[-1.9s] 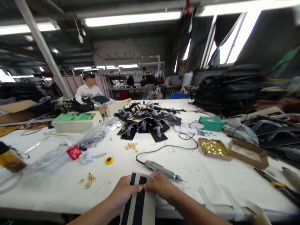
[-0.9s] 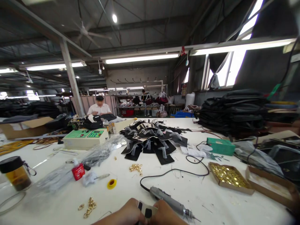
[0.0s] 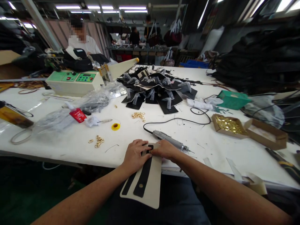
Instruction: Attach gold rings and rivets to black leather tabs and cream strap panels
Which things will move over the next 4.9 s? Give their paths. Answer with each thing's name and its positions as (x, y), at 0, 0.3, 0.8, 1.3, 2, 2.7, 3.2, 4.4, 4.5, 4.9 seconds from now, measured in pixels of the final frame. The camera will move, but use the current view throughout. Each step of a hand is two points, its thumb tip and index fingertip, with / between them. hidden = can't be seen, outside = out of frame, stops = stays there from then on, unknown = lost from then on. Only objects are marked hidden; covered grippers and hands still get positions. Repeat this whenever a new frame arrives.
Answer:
gray corded electric screwdriver: (170, 140) (170, 140) (168, 139) (172, 132) (167, 131) (164, 132) (162, 134) (165, 132) (165, 131) (168, 131)
right hand: (152, 153)/(155, 153) (152, 153)/(151, 149) (165, 143)/(166, 136) (168, 128)/(164, 130) (145, 135)/(149, 138) (142, 137)/(147, 140) (141, 140)/(146, 142) (144, 136)/(150, 140) (145, 136)/(150, 139) (148, 133)/(153, 137)

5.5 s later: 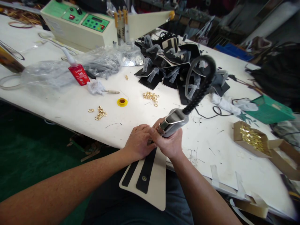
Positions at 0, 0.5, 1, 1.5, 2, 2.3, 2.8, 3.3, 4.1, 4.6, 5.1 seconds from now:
cream and black leather panel with straps: (146, 173) (146, 171) (147, 169) (146, 169) (146, 169) (146, 168) (146, 167) (145, 168) (144, 168) (148, 164) (148, 164)
gray corded electric screwdriver: (171, 124) (209, 127) (179, 132) (182, 137) (182, 137) (182, 137) (182, 137) (184, 136) (186, 134) (187, 135) (186, 137)
small flat gold backing plate: (155, 141) (156, 140) (156, 141) hidden hidden hidden hidden hidden hidden (181, 154) (181, 154)
right hand: (147, 130)/(156, 134) (187, 121)/(186, 128) (176, 134)/(178, 126) (158, 142)/(152, 135) (159, 142)/(157, 143) (170, 143)/(168, 144) (184, 155)/(181, 154) (188, 142)/(190, 138) (160, 142)/(163, 133) (192, 142)/(192, 136) (191, 145)/(192, 138)

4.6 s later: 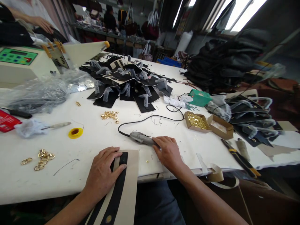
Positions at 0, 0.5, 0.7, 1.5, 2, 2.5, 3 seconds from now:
cream and black leather panel with straps: (117, 191) (117, 191) (117, 191) (117, 191) (116, 194) (115, 199) (110, 211)
left hand: (123, 163)/(122, 153) (123, 163)/(122, 154) (123, 163)/(122, 154) (123, 162)/(122, 154) (123, 162)/(122, 154) (121, 163)/(118, 149) (108, 176)/(100, 159)
right hand: (154, 145)/(152, 139) (154, 148)/(153, 141) (155, 148)/(156, 138) (149, 144)/(153, 127) (153, 143)/(151, 141) (127, 158)/(127, 149) (124, 170)/(123, 170)

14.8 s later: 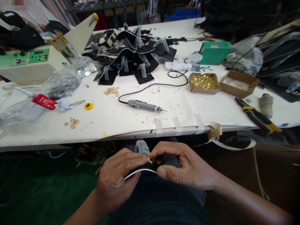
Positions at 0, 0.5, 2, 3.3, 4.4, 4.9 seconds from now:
cream and black leather panel with straps: (143, 167) (143, 157) (133, 145) (115, 145) (114, 156) (114, 156)
gray corded electric screwdriver: (143, 106) (143, 106) (143, 106) (115, 51) (109, 91) (114, 96)
left hand: (141, 164)/(151, 161) (143, 140)/(142, 136) (132, 119)/(132, 119) (107, 117)/(111, 117) (105, 122)/(109, 125) (107, 124)/(111, 127)
right hand: (155, 174)/(149, 164) (151, 137)/(144, 140) (140, 103)/(134, 112) (83, 52)/(104, 76) (75, 109)/(95, 112) (78, 116)/(97, 115)

